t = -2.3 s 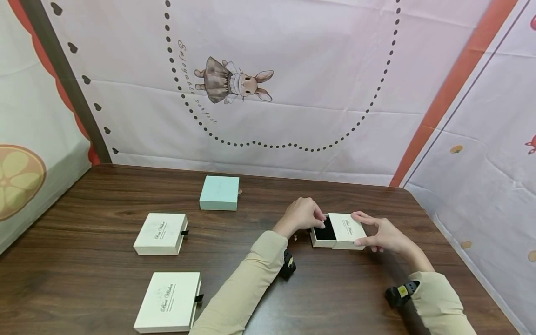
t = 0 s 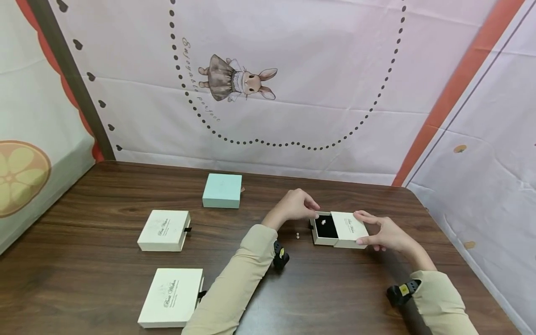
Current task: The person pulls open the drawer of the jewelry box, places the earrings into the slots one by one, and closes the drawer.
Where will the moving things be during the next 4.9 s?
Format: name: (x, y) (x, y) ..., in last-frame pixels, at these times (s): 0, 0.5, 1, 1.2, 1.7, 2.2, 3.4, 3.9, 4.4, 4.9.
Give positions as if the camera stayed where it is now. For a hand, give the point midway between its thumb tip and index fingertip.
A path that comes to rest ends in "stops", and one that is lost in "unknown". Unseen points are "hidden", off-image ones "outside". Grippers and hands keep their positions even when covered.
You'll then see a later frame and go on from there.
small pearl earring: (297, 235) (297, 235) (297, 235) (297, 236) (298, 236) (300, 228) (313, 214) (317, 215) (324, 220) (327, 225)
left hand: (316, 215) (306, 221) (297, 233) (296, 237) (295, 238) (297, 227) (311, 215) (315, 217) (321, 222) (324, 227)

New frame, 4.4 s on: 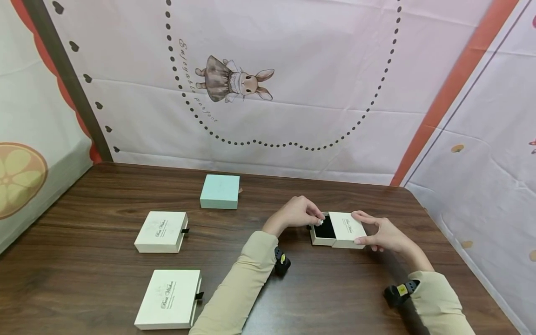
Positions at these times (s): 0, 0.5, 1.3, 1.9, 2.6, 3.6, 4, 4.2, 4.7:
small pearl earring: (322, 221) (324, 225) (326, 229) stops
left hand: (319, 222) (322, 227) (324, 231) stops

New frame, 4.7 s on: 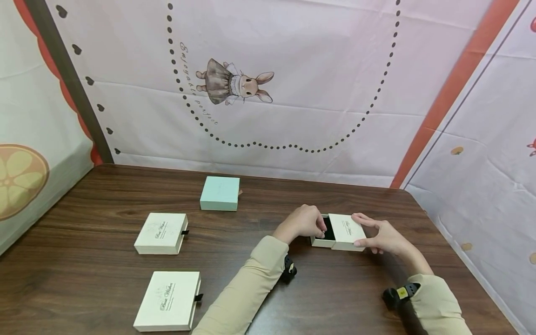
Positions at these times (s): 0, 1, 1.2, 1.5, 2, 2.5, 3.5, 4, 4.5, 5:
left hand: (323, 235) (313, 218) (309, 220) (308, 225) (309, 226) (313, 227) (322, 229) (327, 229) (327, 229) unknown

